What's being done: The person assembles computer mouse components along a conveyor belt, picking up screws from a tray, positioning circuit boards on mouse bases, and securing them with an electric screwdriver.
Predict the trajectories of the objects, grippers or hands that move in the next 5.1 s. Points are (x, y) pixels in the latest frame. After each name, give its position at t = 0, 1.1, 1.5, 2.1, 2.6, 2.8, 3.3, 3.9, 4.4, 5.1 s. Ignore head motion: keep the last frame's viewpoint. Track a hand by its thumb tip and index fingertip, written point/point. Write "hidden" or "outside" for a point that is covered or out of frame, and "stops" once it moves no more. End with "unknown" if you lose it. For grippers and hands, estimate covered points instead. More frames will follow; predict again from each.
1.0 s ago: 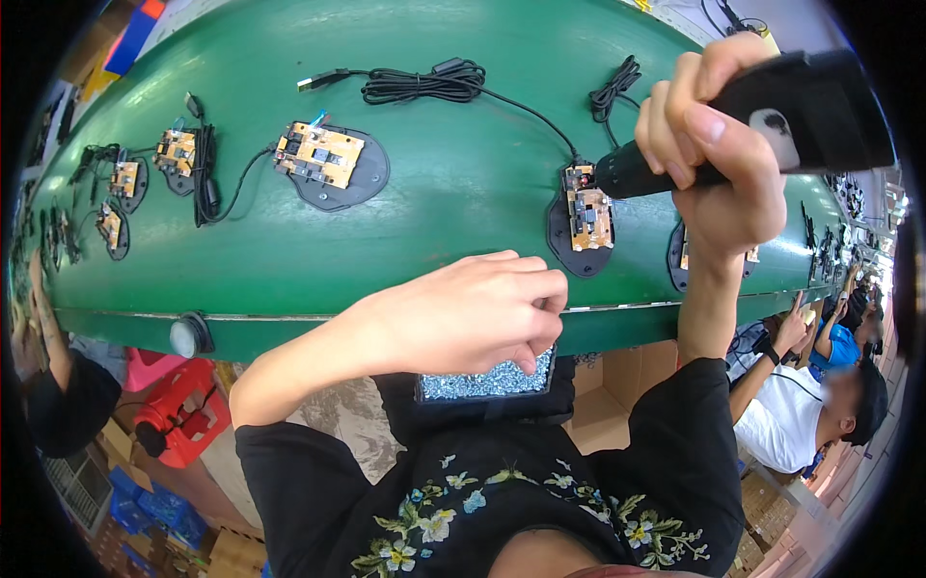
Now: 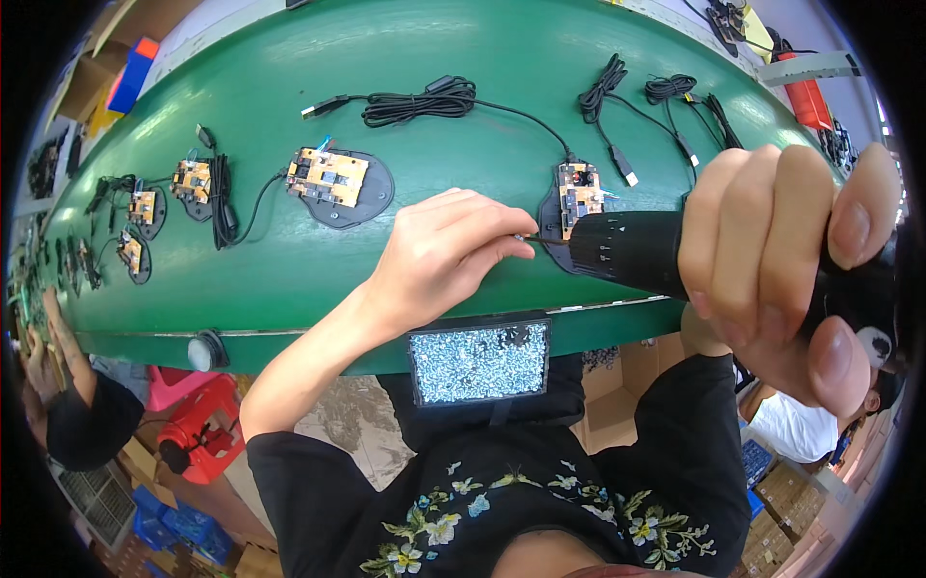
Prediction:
black electric screwdriver: (738, 260) (631, 109) (546, 147) (283, 189) (197, 255) (192, 236) (159, 300) (216, 212) (195, 229) hidden
wired mouse base with circuit board: (339, 185) (322, 173) (418, 231) (366, 251) (391, 233) (391, 233) (391, 233) (399, 240) (532, 239) (532, 239)
small silver screw: (522, 237) (392, 164) (342, 212) hidden hidden hidden hidden hidden hidden hidden
small silver screw: hidden hidden hidden hidden (338, 235) (342, 227) (312, 251) hidden hidden hidden
left hand: (523, 247)/(524, 226) (303, 199)/(320, 146) (392, 240)/(435, 224) (348, 243)/(350, 230) (337, 234)/(331, 216) (342, 233)/(340, 215) (313, 258)/(306, 243) (331, 280)/(312, 245) (320, 270)/(308, 231) unknown
right hand: (817, 397)/(867, 208) (755, 278)/outside (620, 168)/outside (278, 189)/(262, 146) (199, 354)/(125, 195) (182, 355)/(110, 153) (150, 401)/(71, 254) (217, 220)/(189, 130) (194, 236)/(191, 177) unknown

